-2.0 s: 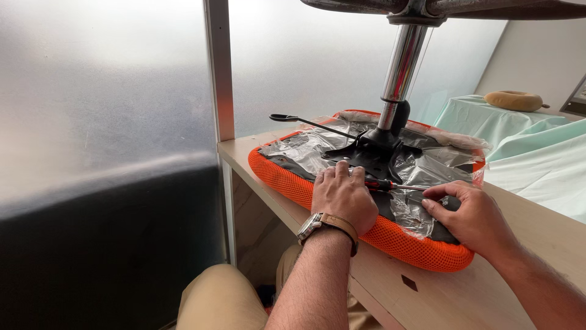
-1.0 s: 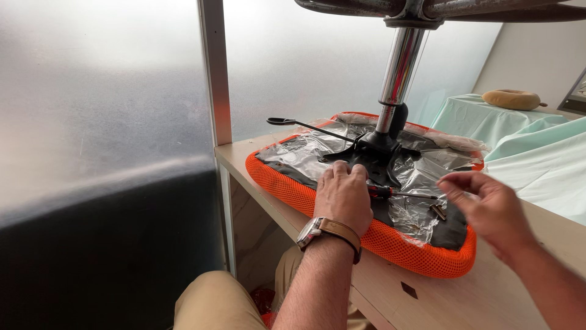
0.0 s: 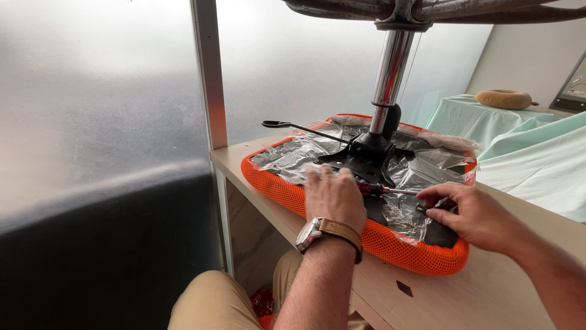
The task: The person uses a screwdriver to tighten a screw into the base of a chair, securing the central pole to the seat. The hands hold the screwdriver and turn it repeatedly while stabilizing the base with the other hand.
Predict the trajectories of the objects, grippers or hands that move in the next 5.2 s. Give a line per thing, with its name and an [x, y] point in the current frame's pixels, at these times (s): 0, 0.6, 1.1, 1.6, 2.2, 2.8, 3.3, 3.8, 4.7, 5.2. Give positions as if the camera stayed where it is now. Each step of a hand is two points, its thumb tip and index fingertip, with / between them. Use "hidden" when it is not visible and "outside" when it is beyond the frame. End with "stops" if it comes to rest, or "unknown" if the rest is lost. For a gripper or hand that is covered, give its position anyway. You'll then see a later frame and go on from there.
red and black screwdriver: [379, 190] [373, 184] [347, 108] [355, 102] [402, 82] [407, 88] [413, 92] [411, 92] [404, 90] [402, 93]
small dark metal screw: [430, 205] [433, 204] [406, 167] [389, 182] [390, 183] stops
left hand: [344, 196]/[342, 188] [361, 183]/[343, 179] [356, 97]/[338, 83] [361, 109]/[347, 86] [413, 85]/[402, 57] [416, 94]/[405, 65] [416, 99]/[405, 54] [412, 99]/[409, 53] [406, 96]/[402, 51] [402, 98]/[398, 54]
right hand: [425, 211]/[421, 197] [434, 210]/[431, 201] [411, 173]/[407, 165] [393, 188]/[392, 180] stops

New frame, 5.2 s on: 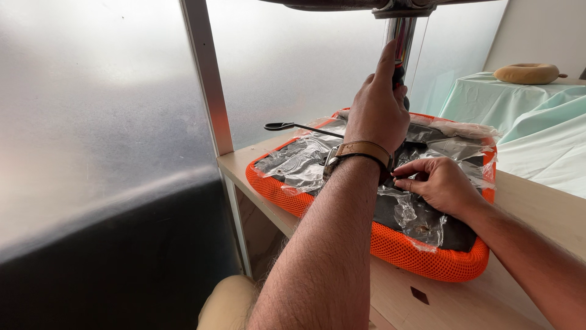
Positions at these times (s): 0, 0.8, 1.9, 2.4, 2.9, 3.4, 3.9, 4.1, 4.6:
red and black screwdriver: [399, 81] [413, 80] hidden hidden hidden hidden hidden [414, 96] [391, 108]
left hand: [399, 87]/[391, 40] [415, 87]/[410, 41] [416, 100]/[415, 45] [408, 96]/[404, 54] [402, 93]/[390, 55] [400, 97]/[392, 58] [411, 104]/[402, 64] [413, 102]/[408, 71] [387, 121]/[381, 75]
right hand: [397, 184]/[395, 175] [397, 187]/[399, 176] [398, 183]/[395, 179] [396, 183]/[397, 177] [399, 182]/[394, 174] [399, 185]/[394, 177] [396, 190]/[394, 186] [396, 194]/[392, 186] [390, 190]/[385, 188]

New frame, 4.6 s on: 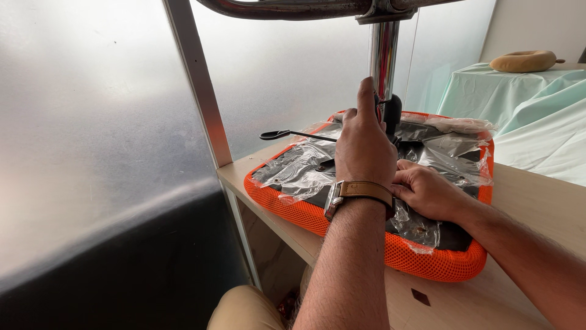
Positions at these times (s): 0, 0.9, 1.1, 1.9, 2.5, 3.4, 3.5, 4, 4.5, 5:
red and black screwdriver: [377, 110] [379, 110] [381, 100] [406, 94] [411, 89] [409, 87] [409, 87] [408, 85] [414, 94] [392, 107]
left hand: [375, 123]/[365, 78] [372, 129]/[364, 78] [383, 110]/[368, 63] [399, 102]/[396, 50] [422, 101]/[408, 56] [415, 103]/[411, 57] [431, 94]/[411, 56] [422, 93]/[405, 61] [417, 96]/[412, 77] [388, 112]/[383, 76]
right hand: [386, 189]/[382, 187] [388, 185]/[389, 175] [390, 184]/[393, 175] [392, 184]/[397, 177] [395, 189]/[396, 178] [394, 190]/[407, 188] [396, 188]/[407, 188] [395, 190]/[396, 178] [388, 193]/[391, 181] [392, 188]/[386, 181]

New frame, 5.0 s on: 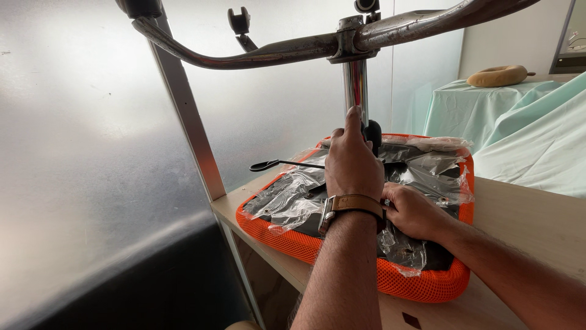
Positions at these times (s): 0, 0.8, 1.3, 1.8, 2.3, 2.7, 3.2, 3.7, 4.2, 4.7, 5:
red and black screwdriver: [365, 136] [351, 137] [365, 129] [374, 127] [378, 121] [381, 118] [371, 118] [378, 122] [375, 125] [363, 113] [372, 108]
left hand: [362, 140]/[354, 108] [352, 140]/[334, 108] [363, 131]/[350, 94] [371, 130]/[362, 91] [375, 135]/[365, 90] [380, 135]/[370, 89] [371, 126]/[354, 90] [382, 127]/[365, 100] [378, 133]/[366, 106] [370, 118]/[352, 94] [379, 114]/[362, 86]
right hand: [377, 209]/[372, 202] [375, 208]/[373, 196] [377, 206]/[376, 196] [376, 205]/[380, 198] [382, 208]/[380, 199] [378, 210]/[382, 200] [375, 210]/[383, 202] [375, 211]/[389, 209] [378, 208]/[384, 200] stops

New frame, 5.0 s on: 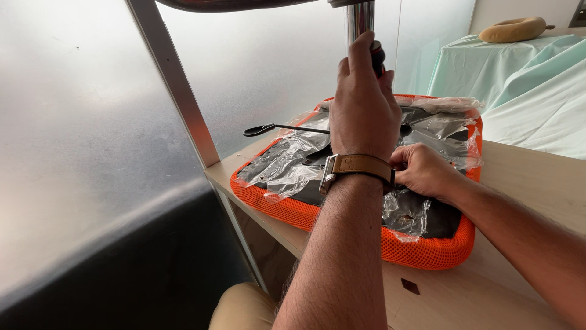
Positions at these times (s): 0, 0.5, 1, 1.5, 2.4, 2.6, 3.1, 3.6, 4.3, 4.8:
red and black screwdriver: [378, 62] [388, 67] [388, 69] [396, 68] [380, 71] [381, 74] [385, 74] [384, 74] [387, 72] [378, 73]
left hand: [386, 69]/[367, 35] [394, 75]/[379, 42] [397, 79]/[379, 48] [395, 83]/[392, 41] [381, 80]/[369, 33] [394, 84]/[371, 44] [396, 87]/[377, 47] [383, 84]/[377, 47] [396, 86]/[380, 46] [383, 83]/[368, 46]

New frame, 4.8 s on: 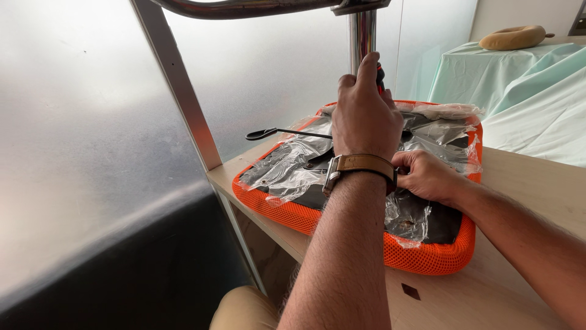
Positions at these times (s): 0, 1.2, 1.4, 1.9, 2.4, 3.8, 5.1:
red and black screwdriver: [380, 79] [367, 87] [373, 82] [382, 79] [384, 75] hidden hidden
left hand: [384, 88]/[371, 53] [376, 94]/[359, 64] [378, 90]/[359, 60] [385, 86]/[375, 58] [388, 93]/[379, 59] [402, 96]/[389, 54] [397, 91]/[388, 55]

